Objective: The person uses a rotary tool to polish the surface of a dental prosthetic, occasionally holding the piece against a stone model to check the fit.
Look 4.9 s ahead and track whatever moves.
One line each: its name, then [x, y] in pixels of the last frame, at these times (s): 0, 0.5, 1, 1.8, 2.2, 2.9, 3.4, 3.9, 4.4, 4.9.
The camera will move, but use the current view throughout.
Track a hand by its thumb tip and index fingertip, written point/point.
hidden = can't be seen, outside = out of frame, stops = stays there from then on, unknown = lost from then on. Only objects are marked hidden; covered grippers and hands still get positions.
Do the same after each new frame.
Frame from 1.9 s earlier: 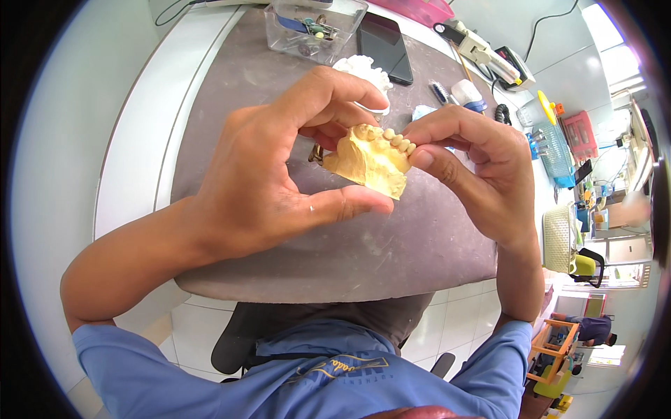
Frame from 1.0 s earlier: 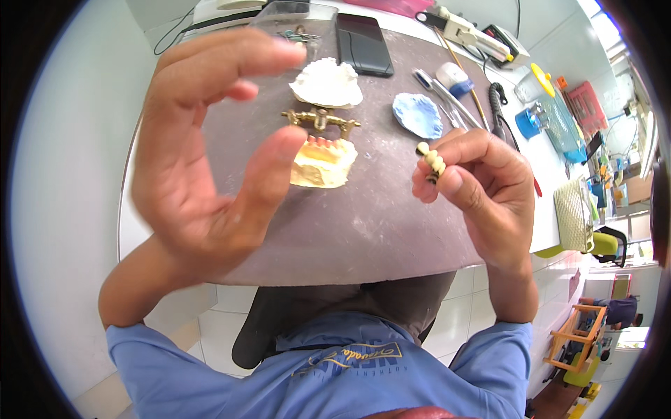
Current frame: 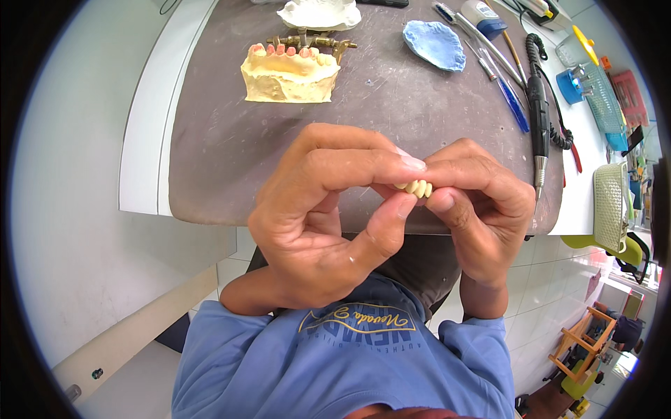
ivory dental bridge: [417, 189] [414, 190] [413, 186] [415, 187] [417, 184] [417, 187] [409, 198] [415, 206] stops
left hand: [398, 204]/[400, 164] [400, 207]/[398, 170] [402, 206]/[396, 168] [405, 205]/[398, 172] [410, 192]/[399, 164] [412, 196]/[400, 166] [408, 204]/[397, 186] [413, 213]/[399, 205] [415, 220]/[399, 207] [417, 219]/[404, 211]
right hand: [426, 201]/[418, 173] [421, 200]/[417, 173] [425, 194]/[417, 174] [439, 185]/[438, 152] [437, 192]/[433, 173] [445, 182]/[439, 169] [428, 196]/[433, 180] [426, 202]/[435, 187] [425, 206]/[435, 187] [421, 206]/[435, 189]

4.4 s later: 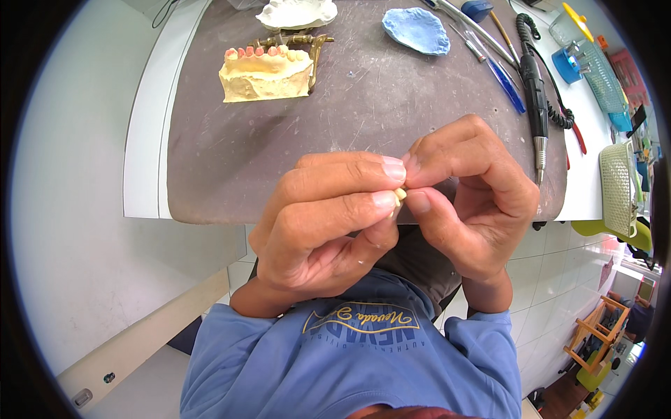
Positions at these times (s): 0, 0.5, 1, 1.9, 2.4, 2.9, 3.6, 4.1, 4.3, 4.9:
ivory dental bridge: [399, 195] [402, 197] [398, 194] [405, 179] [406, 162] [429, 144] [421, 135] stops
black and silver rotary handpiece: [538, 109] [538, 109] [538, 109] [538, 109] [538, 109] [538, 105] [559, 214] [543, 221] stops
left hand: [400, 209]/[376, 195] [402, 208]/[382, 199] [396, 208]/[377, 190] [403, 188]/[359, 149] [395, 168]/[388, 134] [422, 150]/[414, 108] [422, 134]/[396, 93] [425, 140]/[397, 92] [426, 137]/[400, 94] [429, 141]/[403, 94]
right hand: [411, 194]/[419, 173] [407, 195]/[420, 175] [406, 208]/[423, 177] [407, 210]/[431, 169] [452, 145]/[472, 109] [538, 136]/[548, 166] [503, 200]/[506, 156] [479, 210]/[500, 170] stops

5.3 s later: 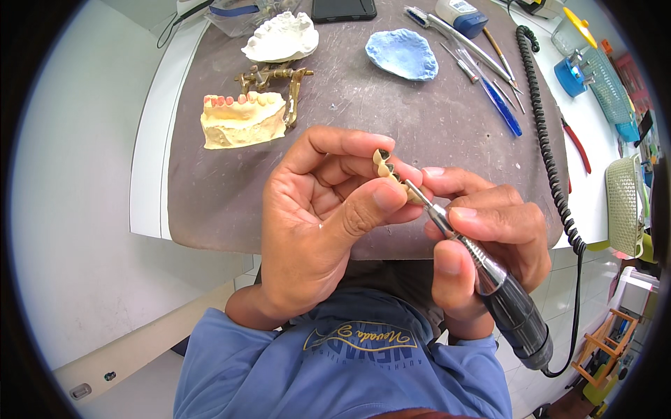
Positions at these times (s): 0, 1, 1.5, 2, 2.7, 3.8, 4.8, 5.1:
ivory dental bridge: [393, 179] [392, 178] [392, 178] [394, 178] hidden [396, 175] [389, 173] [407, 183]
black and silver rotary handpiece: [497, 285] [498, 285] hidden hidden [503, 285] [509, 281] [546, 123] [528, 106]

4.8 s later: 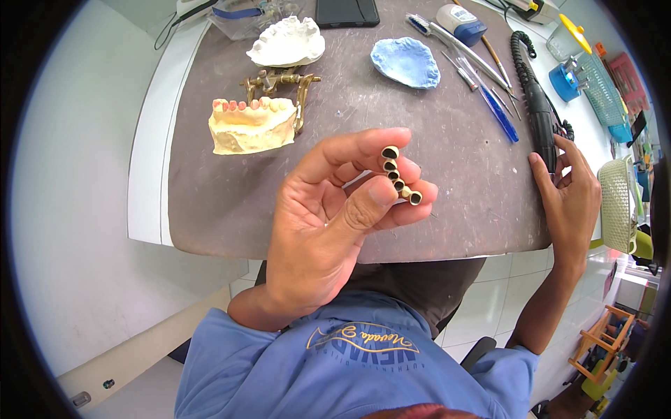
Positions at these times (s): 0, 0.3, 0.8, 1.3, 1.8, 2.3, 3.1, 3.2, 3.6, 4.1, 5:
ivory dental bridge: [397, 180] [415, 190] [399, 224] [371, 198] [259, 93] [260, 95] [263, 101] stops
black and silver rotary handpiece: [541, 128] [454, 73] stops
left hand: [387, 184]/[388, 126] [403, 202]/[404, 140] [401, 243]/[386, 174] [224, 257]/[210, 191] [166, 153]/[190, 31] [264, 181]/[236, 75] [260, 172]/[237, 84] [258, 170]/[236, 84] [257, 170]/[235, 86] [257, 168]/[238, 88] [257, 162]/[238, 88]
right hand: [540, 158]/[557, 140] [515, 182]/[528, 138] [434, 214]/[425, 194] [390, 213]/[396, 181] [279, 99]/[283, 78] [279, 105]/[284, 88] [284, 130]/[290, 81] [286, 151]/[292, 79] [307, 157]/[295, 84] [302, 157]/[289, 88] [302, 157]/[287, 80]

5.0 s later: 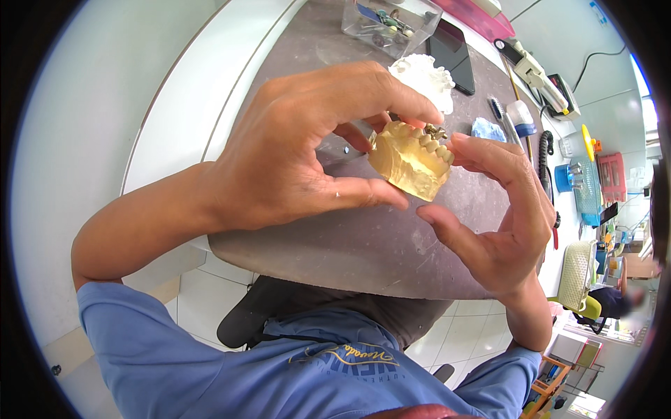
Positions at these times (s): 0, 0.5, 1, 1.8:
ivory dental bridge: [432, 145] [449, 150] [461, 189] [444, 187]
yellow stone dental model on articulator: [409, 163] [424, 170] [428, 207] [418, 206]
left hand: [395, 197]/[429, 124] [406, 213]/[430, 127] [399, 246]/[441, 159] [393, 251]/[436, 159]
right hand: [431, 206]/[463, 143] [440, 217]/[491, 134] [434, 249]/[475, 178] [430, 249]/[471, 167]

